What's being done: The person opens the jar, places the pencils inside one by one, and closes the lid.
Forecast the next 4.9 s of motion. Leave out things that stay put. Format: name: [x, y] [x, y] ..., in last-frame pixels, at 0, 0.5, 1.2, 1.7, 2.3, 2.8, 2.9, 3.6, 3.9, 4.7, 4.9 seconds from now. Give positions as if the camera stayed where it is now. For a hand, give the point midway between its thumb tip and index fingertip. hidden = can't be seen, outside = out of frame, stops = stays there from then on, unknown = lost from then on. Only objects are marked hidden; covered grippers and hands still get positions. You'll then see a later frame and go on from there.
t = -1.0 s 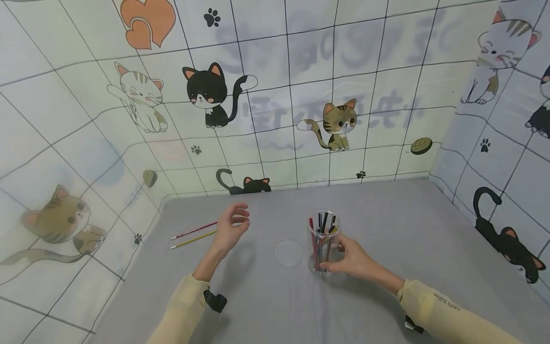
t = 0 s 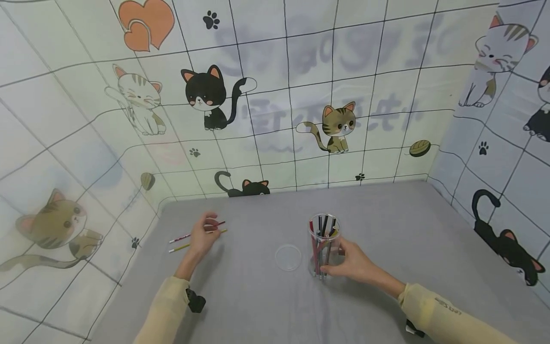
yellow pencil: [198, 242] [198, 242] [198, 242] [198, 242] [199, 242] [199, 242] [199, 241] [221, 228] [243, 216] [279, 187] [287, 190]
left hand: [221, 224] [216, 225] [217, 226] [219, 228] [222, 232] [222, 228] [222, 226] [233, 200] [245, 186] [261, 158] [270, 160]

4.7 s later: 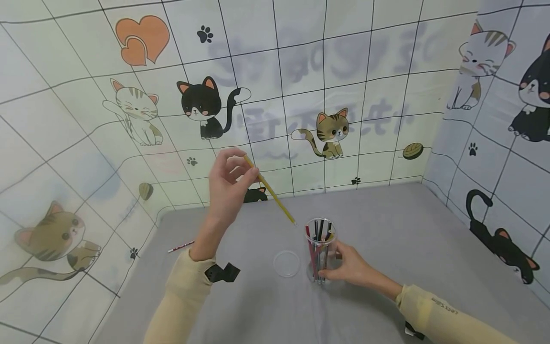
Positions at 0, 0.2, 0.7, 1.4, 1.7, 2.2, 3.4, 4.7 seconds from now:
yellow pencil: [272, 192] [281, 194] [294, 200] [304, 212] [307, 221] [311, 229] [329, 253] [329, 253]
left hand: [255, 163] [264, 166] [280, 174] [290, 188] [293, 199] [295, 207] [246, 220] [225, 223]

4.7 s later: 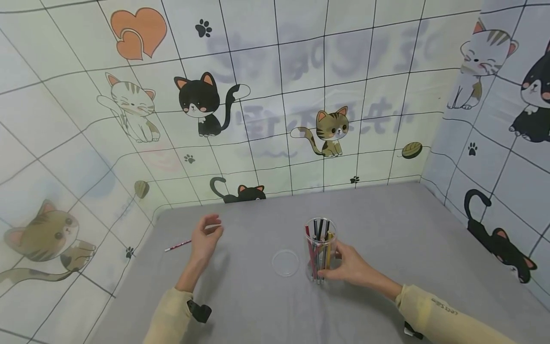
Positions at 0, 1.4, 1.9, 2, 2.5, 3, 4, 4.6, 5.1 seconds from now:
red pencil: [192, 240] [192, 240] [192, 240] [192, 240] [192, 240] [192, 240] [193, 242] [196, 242] [209, 242]
left hand: [223, 222] [211, 222] [210, 224] [211, 223] [211, 225] [213, 227] [215, 228] [216, 223] [224, 217]

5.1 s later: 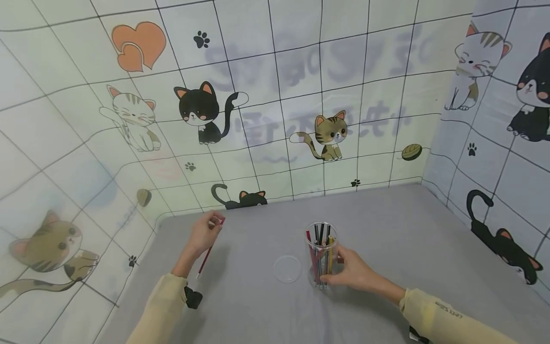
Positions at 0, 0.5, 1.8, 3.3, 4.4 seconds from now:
red pencil: [210, 248] [224, 244] [254, 227] [308, 198] [324, 228]
left hand: [225, 223] [237, 219] [260, 199] [299, 172] [316, 206]

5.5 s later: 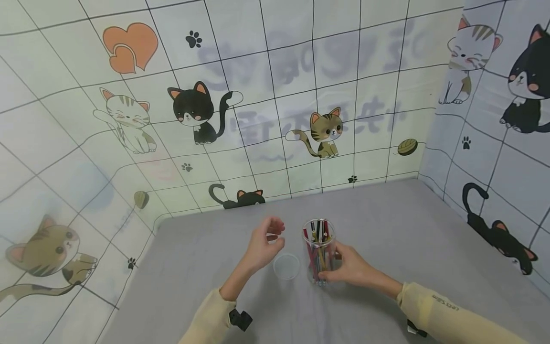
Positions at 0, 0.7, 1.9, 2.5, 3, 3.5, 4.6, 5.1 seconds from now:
clear round plastic lid: [286, 266] [286, 266] [286, 264] [300, 217] [317, 228] stops
left hand: [287, 232] [291, 257] [292, 259] [306, 216] [324, 225] [321, 227] [330, 226] [330, 232]

